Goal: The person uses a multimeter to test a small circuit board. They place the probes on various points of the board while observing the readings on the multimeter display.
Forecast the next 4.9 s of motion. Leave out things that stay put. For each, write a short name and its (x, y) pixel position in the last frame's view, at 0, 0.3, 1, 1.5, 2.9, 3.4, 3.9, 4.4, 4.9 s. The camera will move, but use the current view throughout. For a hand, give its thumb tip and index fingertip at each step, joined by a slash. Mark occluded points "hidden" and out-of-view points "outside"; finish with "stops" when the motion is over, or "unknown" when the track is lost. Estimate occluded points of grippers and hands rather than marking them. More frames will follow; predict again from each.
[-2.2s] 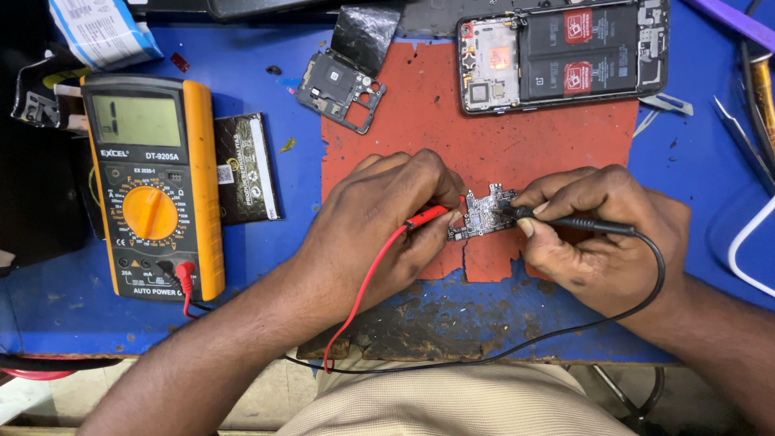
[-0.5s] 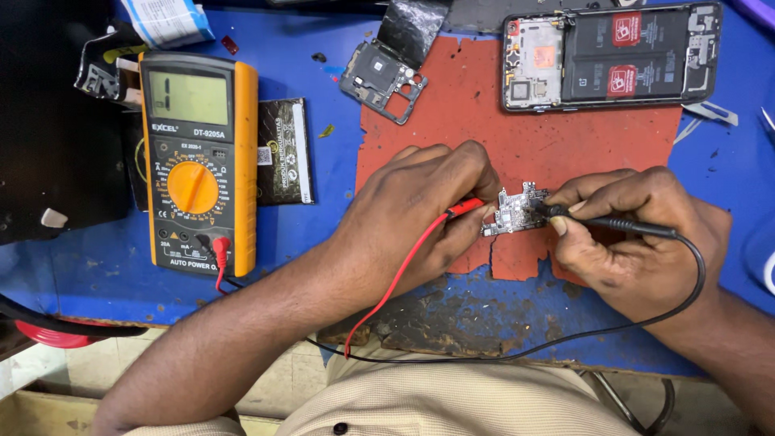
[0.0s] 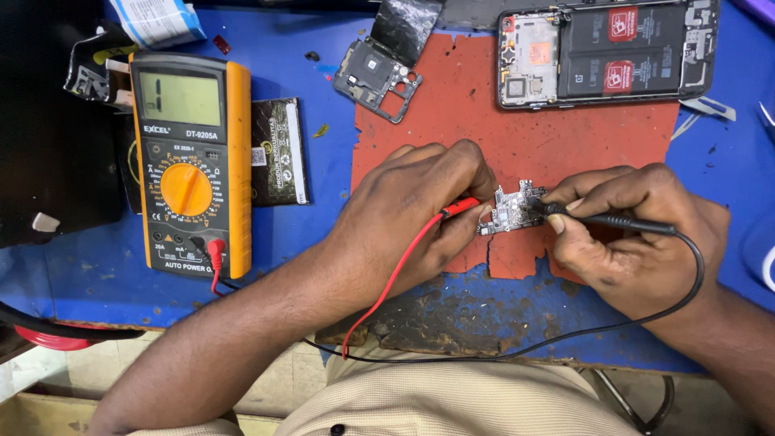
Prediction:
black multimeter probe: (608, 220) (607, 219) (607, 223) (635, 203) (602, 227) (601, 228) (601, 226) stops
right hand: (552, 213)/(597, 205) (552, 214)/(596, 204) (554, 216)/(595, 204) (580, 202)/(627, 180) (546, 221)/(584, 204) (547, 222)/(585, 205) (546, 220)/(586, 203) (547, 219)/(585, 204) (550, 225)/(586, 206)

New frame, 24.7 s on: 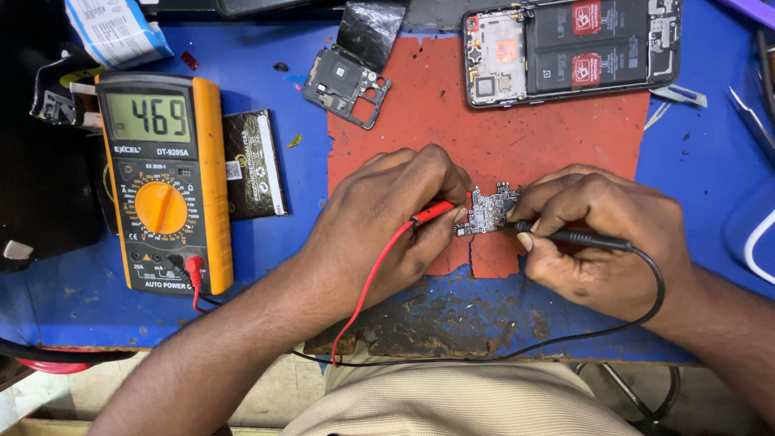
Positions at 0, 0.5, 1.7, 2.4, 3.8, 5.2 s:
red multimeter probe: (434, 212) (434, 211) (449, 175) (457, 157) (467, 182) (469, 185)
black multimeter probe: (570, 236) (575, 234) (544, 176) (634, 166) (625, 177) (605, 196)
small circuit board: (487, 211) (487, 211) (478, 207) (505, 194) (516, 207) (511, 202)
left hand: (462, 220)/(446, 199) (463, 219)/(447, 198) (457, 196)/(452, 169) (477, 180)/(462, 143) (485, 200)/(474, 165) (482, 202)/(471, 164)
right hand: (525, 237)/(550, 222) (529, 236)/(552, 222) (514, 188)/(525, 176) (588, 180)/(606, 160) (577, 192)/(598, 171) (565, 210)/(582, 187)

